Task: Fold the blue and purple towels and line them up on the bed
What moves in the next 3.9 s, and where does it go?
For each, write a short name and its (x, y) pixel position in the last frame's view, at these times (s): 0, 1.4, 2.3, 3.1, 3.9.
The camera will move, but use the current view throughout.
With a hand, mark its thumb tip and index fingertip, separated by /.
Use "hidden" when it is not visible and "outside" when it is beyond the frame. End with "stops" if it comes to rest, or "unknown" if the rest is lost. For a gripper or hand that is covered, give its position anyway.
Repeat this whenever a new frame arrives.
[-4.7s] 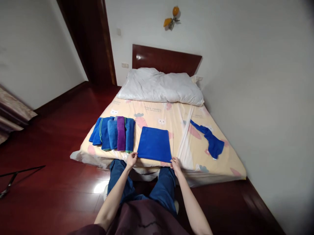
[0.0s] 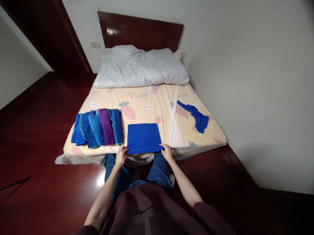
left hand: (125, 153)/(130, 149) (128, 142)/(127, 141) (135, 151)/(136, 144) (131, 145)/(134, 140) (124, 153)/(130, 145)
right hand: (164, 150)/(159, 145) (161, 140)/(161, 139) (156, 148)/(154, 142) (157, 142)/(153, 137) (161, 148)/(158, 143)

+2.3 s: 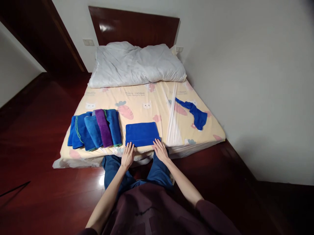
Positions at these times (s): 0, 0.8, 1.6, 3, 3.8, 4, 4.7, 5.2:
blue towel: (142, 134) (142, 133) (143, 139) (143, 139) (142, 140) (143, 145) (142, 143) (142, 143)
left hand: (133, 152)/(135, 144) (130, 146)/(133, 140) (123, 154)/(129, 145) (135, 154)/(136, 145) (126, 150)/(131, 145) (125, 157)/(129, 151) (126, 150)/(125, 148) (124, 145)/(124, 147)
right hand: (155, 147)/(153, 141) (156, 141)/(152, 136) (160, 147)/(157, 142) (154, 149)/(152, 142) (158, 144)/(153, 140) (161, 149)/(156, 143) (157, 141)/(158, 141) (157, 138)/(158, 137)

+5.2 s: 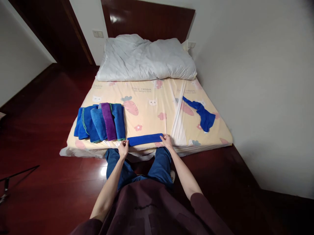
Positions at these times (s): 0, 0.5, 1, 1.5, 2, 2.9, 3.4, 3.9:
blue towel: (145, 139) (145, 139) (144, 140) (145, 140) (146, 139) (101, 134) (104, 125) (130, 124)
left hand: (128, 140)/(127, 141) (138, 146)/(139, 139) (134, 147)/(134, 144) (131, 141)/(129, 147) (131, 138)/(128, 138) (84, 131)/(83, 124) (84, 117)/(83, 108) (123, 117)/(124, 108)
right hand: (161, 136)/(162, 135) (153, 142)/(151, 136) (160, 137)/(157, 134) (160, 139)/(157, 135) (159, 139)/(156, 137) (109, 148)/(109, 143) (111, 139)/(112, 135) (133, 137)/(133, 135)

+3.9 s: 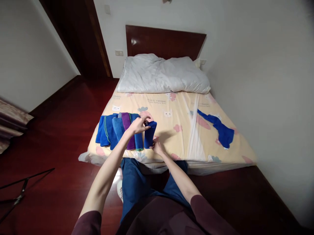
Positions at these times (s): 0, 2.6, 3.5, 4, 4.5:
blue towel: (222, 131) hidden (176, 147) (175, 148) (172, 151)
left hand: (150, 127)/(151, 118) (146, 175)/(144, 176) (153, 174)/(155, 170) (159, 175)/(158, 170) (154, 169)/(153, 164)

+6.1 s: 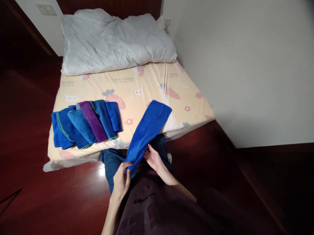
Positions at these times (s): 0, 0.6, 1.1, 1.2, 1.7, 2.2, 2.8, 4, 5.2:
blue towel: (146, 133) (145, 138) (142, 147) (140, 150) (138, 150) (137, 149) (163, 118) (155, 113) (150, 117)
left hand: (128, 168)/(131, 165) (125, 182)/(129, 180) (115, 194)/(116, 192) (111, 195)/(112, 193) (99, 200)/(98, 200) (75, 175)/(71, 172) (102, 119)/(100, 115) (125, 104)/(120, 102) (122, 102)/(122, 102)
right hand: (150, 143)/(148, 145) (152, 134)/(155, 133) (160, 133)/(162, 132) (161, 132)/(163, 131) (167, 120)/(168, 119) (192, 110)/(193, 109) (222, 98)/(222, 99) (177, 94)/(180, 90) (181, 95)/(180, 96)

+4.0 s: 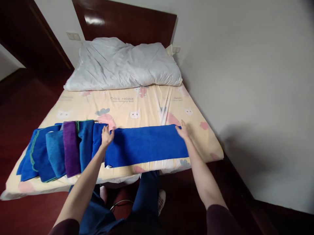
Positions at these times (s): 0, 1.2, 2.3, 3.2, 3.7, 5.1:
left hand: (113, 130)/(109, 126) (114, 124)/(115, 124) (131, 141)/(127, 133) (121, 149)/(116, 142) (120, 149)/(116, 140) unknown
right hand: (176, 126)/(180, 120) (182, 124)/(182, 124) (159, 137)/(161, 131) (183, 145)/(186, 140) (177, 126)/(183, 124) (150, 171)/(151, 162)

